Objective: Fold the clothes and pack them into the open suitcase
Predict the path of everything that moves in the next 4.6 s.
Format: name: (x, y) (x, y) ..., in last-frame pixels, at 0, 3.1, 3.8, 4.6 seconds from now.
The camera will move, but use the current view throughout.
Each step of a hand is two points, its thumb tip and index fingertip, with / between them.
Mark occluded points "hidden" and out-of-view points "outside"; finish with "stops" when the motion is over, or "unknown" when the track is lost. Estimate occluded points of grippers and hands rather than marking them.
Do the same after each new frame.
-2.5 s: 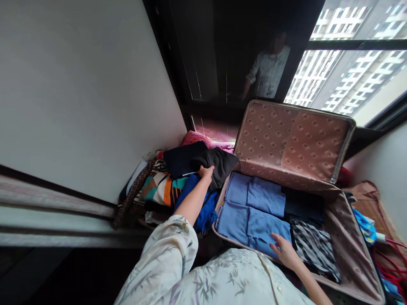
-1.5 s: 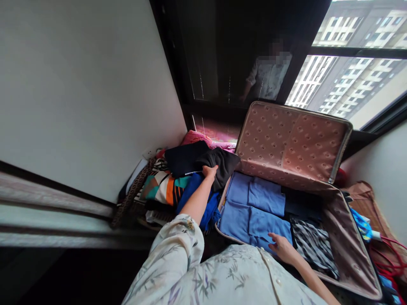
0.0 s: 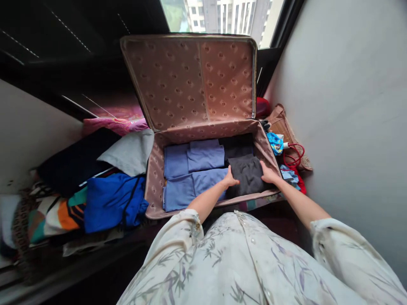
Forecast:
light gray folded garment: (130, 152) (156, 156) (237, 143) (239, 149)
left hand: (242, 183)/(229, 165) (147, 169)/(151, 165) (231, 143)/(228, 142) (242, 164)/(240, 152)
right hand: (263, 176)/(261, 160) (213, 158)/(203, 166) (247, 147)/(250, 138) (239, 150)/(241, 145)

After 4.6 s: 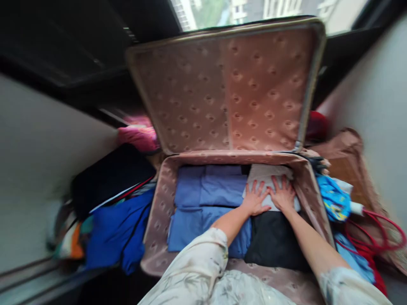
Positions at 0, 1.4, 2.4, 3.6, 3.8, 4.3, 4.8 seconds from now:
royal blue folded garment: (120, 233) (120, 241) (178, 216) (195, 185) stops
left hand: (272, 209)/(271, 189) (105, 247)/(104, 237) (175, 201)/(176, 195) (177, 207)/(177, 197) (179, 199)/(175, 190) (174, 194)/(181, 199) (179, 196)/(178, 198)
right hand: (270, 187)/(274, 177) (203, 245)/(211, 228) (179, 228)/(188, 221) (213, 197)/(217, 190) (207, 192)/(214, 186) (206, 193)/(211, 198) (196, 197)/(202, 193)

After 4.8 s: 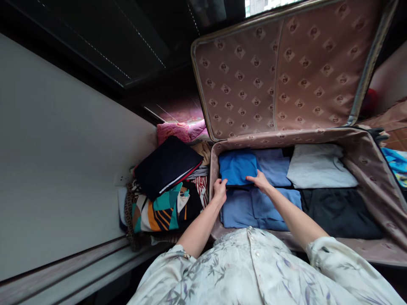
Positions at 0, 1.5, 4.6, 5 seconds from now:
royal blue folded garment: (238, 168) (237, 165) (226, 182) (226, 182)
navy track pants with red and white stripes: (167, 166) (167, 166) (158, 158) (138, 153)
left hand: (228, 177)/(226, 179) (229, 182)/(228, 169) (143, 168)/(138, 166) (115, 161)/(111, 151)
right hand: (246, 176)/(248, 173) (252, 177)/(255, 167) (264, 226)/(266, 216) (261, 224)/(261, 214)

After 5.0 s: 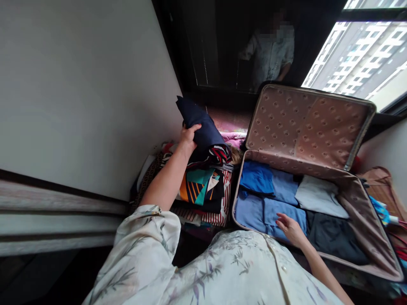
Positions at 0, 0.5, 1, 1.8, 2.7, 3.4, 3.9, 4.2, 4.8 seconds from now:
navy track pants with red and white stripes: (203, 130) (206, 146) (206, 154) (208, 150) (227, 190) (260, 194) (313, 195) (311, 196) (305, 192)
left hand: (201, 126)/(196, 119) (196, 144)/(191, 140) (189, 156)/(179, 152) (202, 146)/(202, 145) (226, 222)/(228, 225) (253, 221)/(258, 223) (295, 205)/(300, 207) (295, 208)/(301, 210) (320, 201)/(322, 198)
right hand: (277, 221)/(274, 217) (281, 228)/(278, 222) (280, 229)/(278, 224) (274, 224)/(273, 220) (251, 191)/(252, 194) (287, 199)/(282, 194) (341, 196)/(335, 198) (342, 199)/(338, 204) (325, 199)/(324, 200)

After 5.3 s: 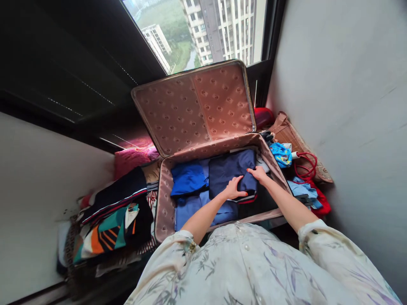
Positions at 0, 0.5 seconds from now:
left hand: (246, 193)/(244, 178) (236, 158)/(241, 157)
right hand: (247, 169)/(249, 170) (247, 165)/(252, 155)

